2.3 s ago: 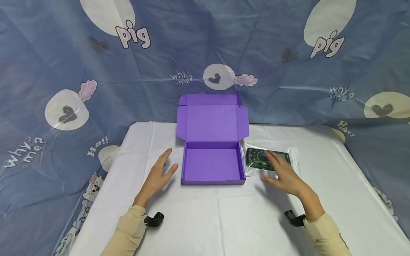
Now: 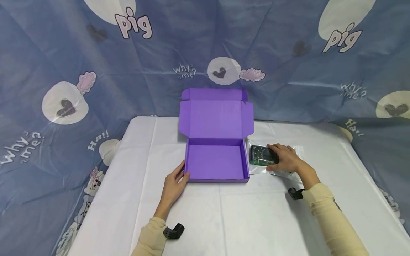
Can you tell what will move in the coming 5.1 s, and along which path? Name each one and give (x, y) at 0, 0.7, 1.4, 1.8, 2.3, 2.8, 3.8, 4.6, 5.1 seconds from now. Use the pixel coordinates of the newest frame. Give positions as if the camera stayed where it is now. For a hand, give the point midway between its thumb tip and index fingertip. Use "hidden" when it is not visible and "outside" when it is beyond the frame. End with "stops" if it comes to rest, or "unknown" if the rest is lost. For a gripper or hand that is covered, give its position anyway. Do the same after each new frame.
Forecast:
green multimeter in a plastic bag: (273, 157) (273, 159) (276, 158) (278, 153) (281, 151) (271, 147) (235, 149) (224, 151) (222, 152)
right hand: (263, 157) (262, 158) (264, 156) (267, 152) (269, 150) (259, 146) (224, 147) (214, 150) (211, 151)

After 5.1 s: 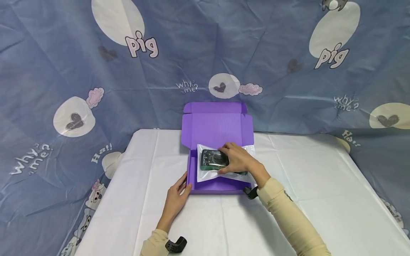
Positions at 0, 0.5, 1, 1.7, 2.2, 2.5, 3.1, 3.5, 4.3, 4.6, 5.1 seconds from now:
green multimeter in a plastic bag: (224, 161) (220, 163) (218, 164) (217, 165) (216, 171) stops
left hand: (185, 178) (185, 178) (185, 178) (184, 179) (184, 179) (184, 179) (185, 179) (184, 179) (185, 179) (185, 179) (180, 167)
right hand: (213, 161) (209, 163) (207, 165) (205, 165) (206, 169) (206, 171) (206, 171) (206, 171) (206, 171) (210, 161) (246, 126)

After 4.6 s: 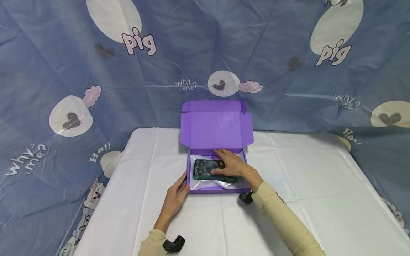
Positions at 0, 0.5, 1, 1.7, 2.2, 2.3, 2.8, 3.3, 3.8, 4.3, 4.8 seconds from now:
left hand: (184, 179) (179, 166) (172, 135) (177, 131) (181, 131) (182, 131) (181, 130) (181, 134) (182, 141) (181, 149) (180, 153)
right hand: (209, 160) (246, 125) (254, 125) (248, 125) (242, 126) (241, 127) (240, 128) (240, 132) (240, 135) (242, 140) (243, 135)

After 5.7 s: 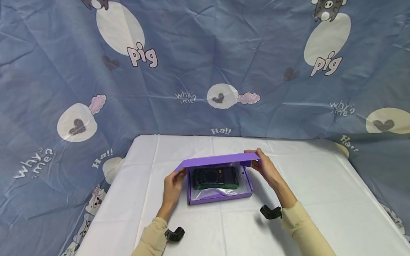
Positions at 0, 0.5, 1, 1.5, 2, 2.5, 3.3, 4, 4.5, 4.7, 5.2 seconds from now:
purple cardboard box: (218, 176) (218, 176) (218, 170) stops
left hand: (181, 171) (179, 169) (178, 163) (181, 162) (184, 161) (183, 161) (186, 165) stops
right hand: (247, 151) (246, 153) (242, 153) (242, 153) (241, 153) (239, 155) (238, 159) (237, 161) (237, 165) (238, 170) (240, 173)

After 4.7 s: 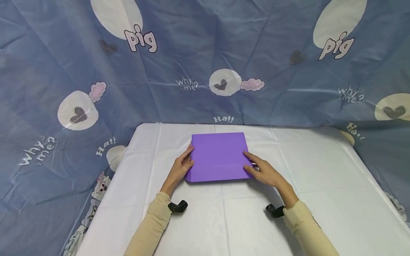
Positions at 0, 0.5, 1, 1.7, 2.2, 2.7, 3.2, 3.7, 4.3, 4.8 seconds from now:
left hand: (189, 155) (189, 154) (184, 160) (190, 172) (191, 175) (187, 174) (187, 169) (191, 168) stops
right hand: (240, 159) (242, 162) (241, 163) (241, 164) (240, 165) (240, 165) (240, 165) (241, 165) (244, 169) (244, 169)

